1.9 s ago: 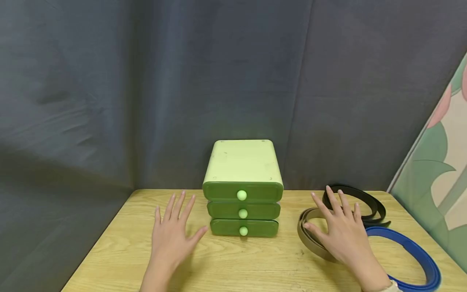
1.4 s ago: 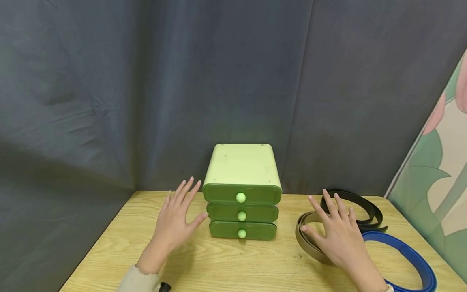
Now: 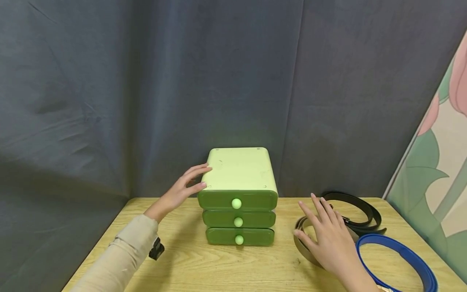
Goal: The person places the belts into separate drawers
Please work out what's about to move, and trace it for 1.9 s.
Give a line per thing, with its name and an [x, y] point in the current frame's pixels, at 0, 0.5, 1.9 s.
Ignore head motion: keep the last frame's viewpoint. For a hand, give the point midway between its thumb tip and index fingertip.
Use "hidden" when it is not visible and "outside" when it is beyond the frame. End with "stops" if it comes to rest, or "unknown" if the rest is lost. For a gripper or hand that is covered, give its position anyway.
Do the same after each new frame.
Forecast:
right hand: [301, 216] [295, 217] [242, 206]

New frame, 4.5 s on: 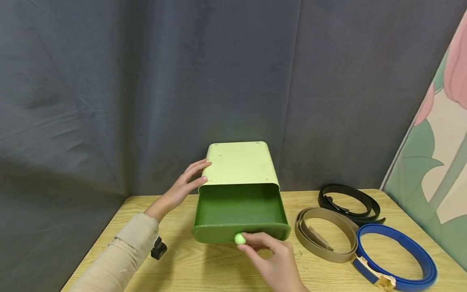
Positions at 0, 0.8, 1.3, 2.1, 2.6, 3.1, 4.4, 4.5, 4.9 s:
blue belt with gold buckle: [395, 256] [395, 256] [395, 256] [395, 256] [395, 256] [395, 256] [398, 252] [401, 251] [404, 246]
right hand: [244, 243] [257, 248] [294, 251] [345, 244] [368, 244] [372, 254] [376, 268] [379, 266] [391, 261]

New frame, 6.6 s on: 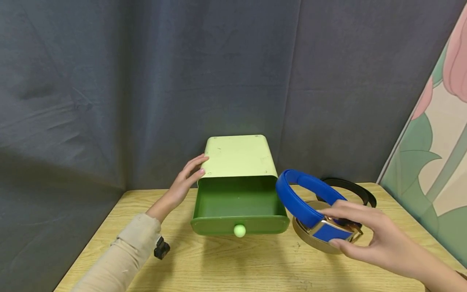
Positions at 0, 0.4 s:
blue belt with gold buckle: [316, 206] [286, 201]
right hand: [329, 230] [302, 224]

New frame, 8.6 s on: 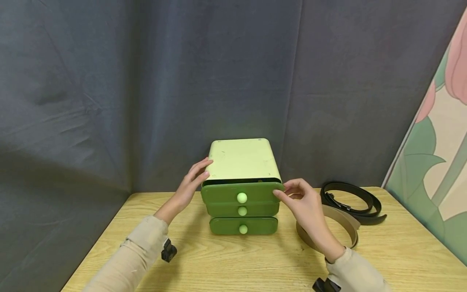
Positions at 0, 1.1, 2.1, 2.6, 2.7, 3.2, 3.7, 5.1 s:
right hand: [284, 190] [284, 186] [274, 204] [262, 210] [260, 211] [254, 213] [249, 213] [247, 212]

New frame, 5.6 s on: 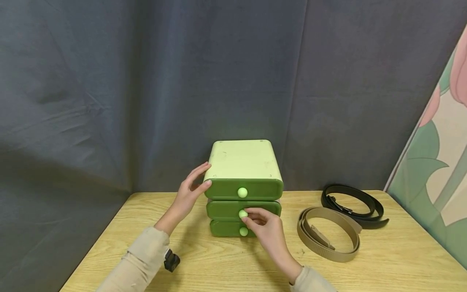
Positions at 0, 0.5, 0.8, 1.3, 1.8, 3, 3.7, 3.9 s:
green drawer with round knob: [243, 210] [243, 214] [243, 219] [243, 225] [244, 228] stops
right hand: [248, 215] [247, 221] [247, 228] [248, 239] [248, 248] [254, 259] [291, 249] [300, 243]

